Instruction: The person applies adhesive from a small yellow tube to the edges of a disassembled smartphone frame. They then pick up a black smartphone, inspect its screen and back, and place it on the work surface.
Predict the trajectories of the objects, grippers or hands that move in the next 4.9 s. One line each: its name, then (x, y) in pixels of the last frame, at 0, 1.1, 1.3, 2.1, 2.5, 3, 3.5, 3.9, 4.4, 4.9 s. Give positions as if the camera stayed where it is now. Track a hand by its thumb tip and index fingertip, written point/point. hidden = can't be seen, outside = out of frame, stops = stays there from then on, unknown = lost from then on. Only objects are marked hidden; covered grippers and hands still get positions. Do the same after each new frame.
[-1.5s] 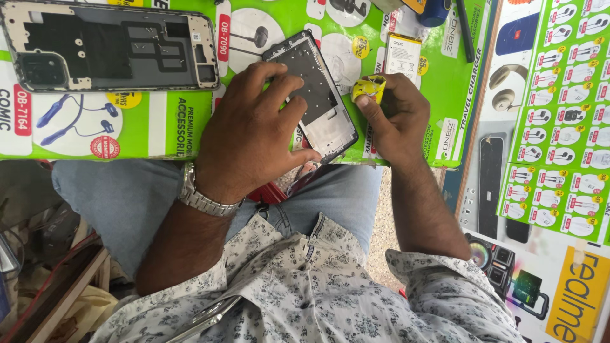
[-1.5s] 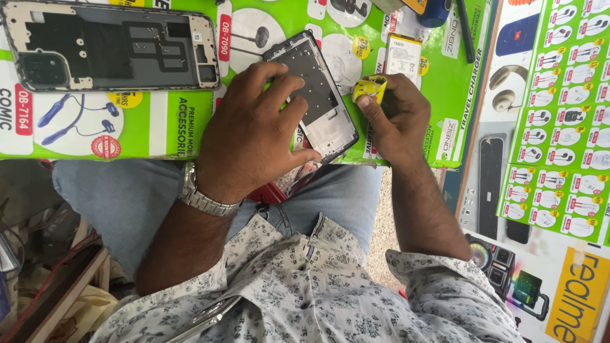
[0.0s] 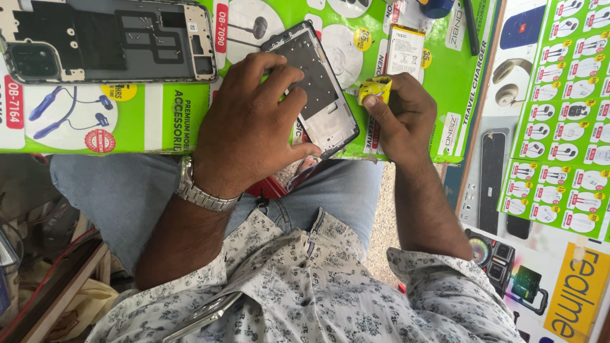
small yellow adhesive tube: (374, 90) (377, 99) (377, 100) (382, 107) (384, 110) (385, 112) (388, 118) (390, 124) (392, 129) (392, 134)
right hand: (368, 99)/(372, 86) (373, 106)/(374, 95) (374, 108)/(375, 96) (378, 115)/(380, 100) (380, 119)/(382, 104) (382, 121)/(385, 108) (384, 126)/(387, 113) (387, 131)/(390, 118) (389, 136)/(391, 121) (388, 141)/(391, 128)

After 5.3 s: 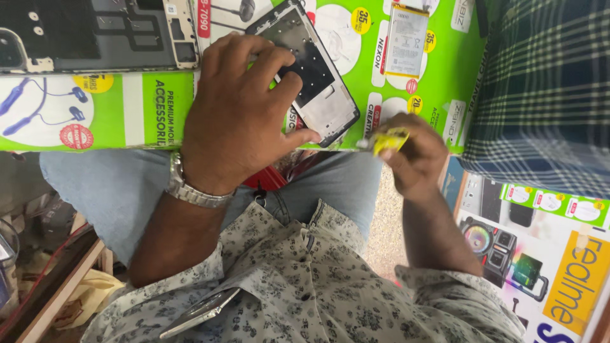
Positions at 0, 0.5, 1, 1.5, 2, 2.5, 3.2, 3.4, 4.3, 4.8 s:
small yellow adhesive tube: (389, 141) (388, 100) (399, 68) (393, 70) (393, 71) (392, 76) (391, 81) (391, 83) (389, 92) (388, 97)
left hand: (310, 142)/(290, 87) (311, 135)/(288, 103) (301, 118)/(292, 96) (304, 118)/(291, 98) (304, 118)/(290, 98) (303, 117)/(291, 98) (300, 119)/(290, 98) stops
right hand: (379, 151)/(380, 128) (389, 110)/(390, 91) (393, 73)/(399, 63) (387, 77)/(396, 65) (388, 78)/(395, 68) (387, 80)/(391, 70) (386, 86)/(392, 75) (387, 87)/(391, 77) (386, 96)/(389, 87) (385, 102)/(389, 95)

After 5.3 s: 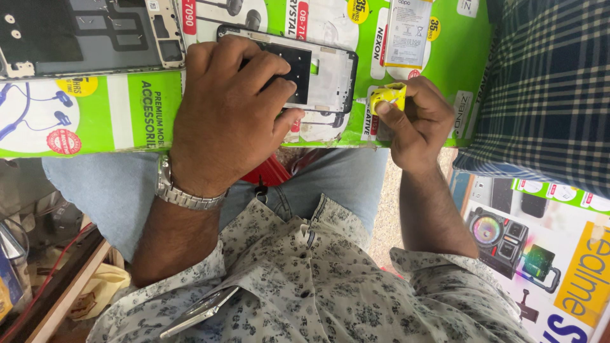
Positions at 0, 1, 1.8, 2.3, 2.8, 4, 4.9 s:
small yellow adhesive tube: (387, 98) (375, 143) (399, 32) (373, 17) (375, 20) (376, 29) (375, 42)
black and silver smartphone frame: (287, 69) (291, 72) (304, 74) stops
left hand: (294, 116)/(283, 95) (309, 121)/(286, 55) (286, 92)/(284, 65) (284, 109)/(287, 84) stops
right hand: (384, 102)/(387, 95) (371, 149)/(370, 135) (391, 42)/(392, 33) (366, 27)/(376, 15) (367, 29)/(376, 15) (370, 37)/(379, 23) (367, 51)/(374, 37)

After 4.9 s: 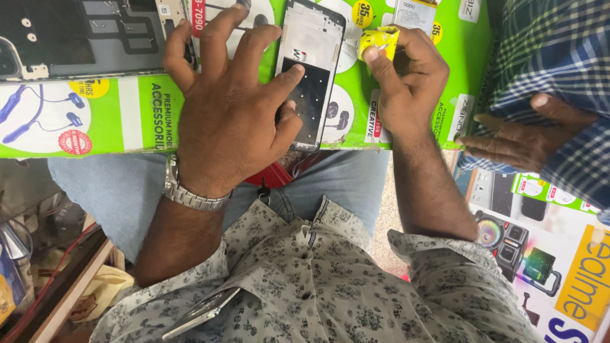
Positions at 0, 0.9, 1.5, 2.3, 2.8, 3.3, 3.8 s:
small yellow adhesive tube: (378, 42) (378, 53) (372, 64) (369, 77) (365, 90) (364, 96) (361, 100)
right hand: (370, 51)/(378, 37) (368, 60)/(376, 47) (366, 71)/(373, 56) (363, 84)/(369, 69) (358, 97)/(365, 80) (356, 104)/(362, 87) (354, 110)/(362, 90)

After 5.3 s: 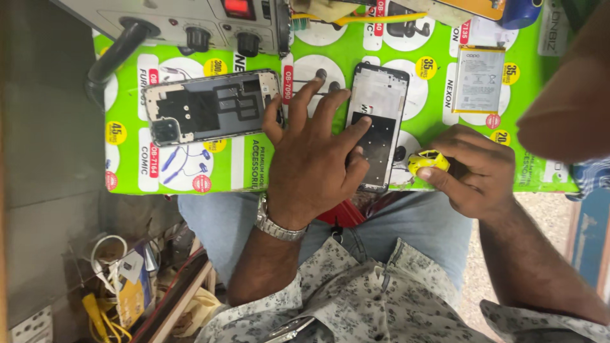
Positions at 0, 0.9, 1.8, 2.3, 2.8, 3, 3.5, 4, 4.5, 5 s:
small yellow adhesive tube: (427, 163) (424, 171) (422, 170) (420, 165) (481, 160) (504, 175) (459, 123) (463, 105) (440, 143) (439, 147)
black and silver smartphone frame: (374, 127) (374, 125) (373, 121) (369, 122) (371, 124) (370, 121) (362, 117) (351, 110) stops
left hand: (359, 156)/(364, 125) (360, 154)/(365, 124) (353, 149)/(356, 126) (350, 151)/(354, 129) (342, 154)/(360, 127) (340, 149)/(366, 145) (335, 151)/(360, 131) (345, 158)/(362, 125) (344, 159)/(362, 129) (344, 159)/(361, 131)
right hand: (421, 169)/(431, 150) (417, 178)/(426, 158) (412, 177)/(420, 158) (412, 173)/(419, 153) (488, 171)/(481, 146) (503, 189)/(484, 170) (467, 132)/(446, 120) (452, 116)/(455, 102) (430, 151)/(440, 134) (431, 153)/(441, 139)

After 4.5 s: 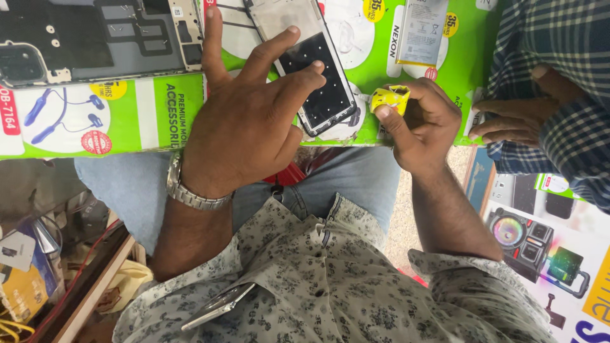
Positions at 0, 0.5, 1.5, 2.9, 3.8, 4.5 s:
small yellow adhesive tube: (390, 99) (389, 103) (390, 112) (381, 121) (439, 92) (460, 70)
black and silver smartphone frame: (300, 55) (298, 56) (299, 55) (299, 56) (300, 56) (330, 49)
left hand: (293, 115)/(312, 78) (292, 115)/(311, 81) (292, 113)/(311, 83) (295, 116)/(312, 84) (289, 114)/(308, 84) (204, 86)/(194, 66)
right hand: (380, 107)/(390, 89) (381, 110)/(391, 95) (385, 119)/(393, 103) (372, 129)/(381, 109) (443, 103)/(441, 78) (469, 77)/(476, 58)

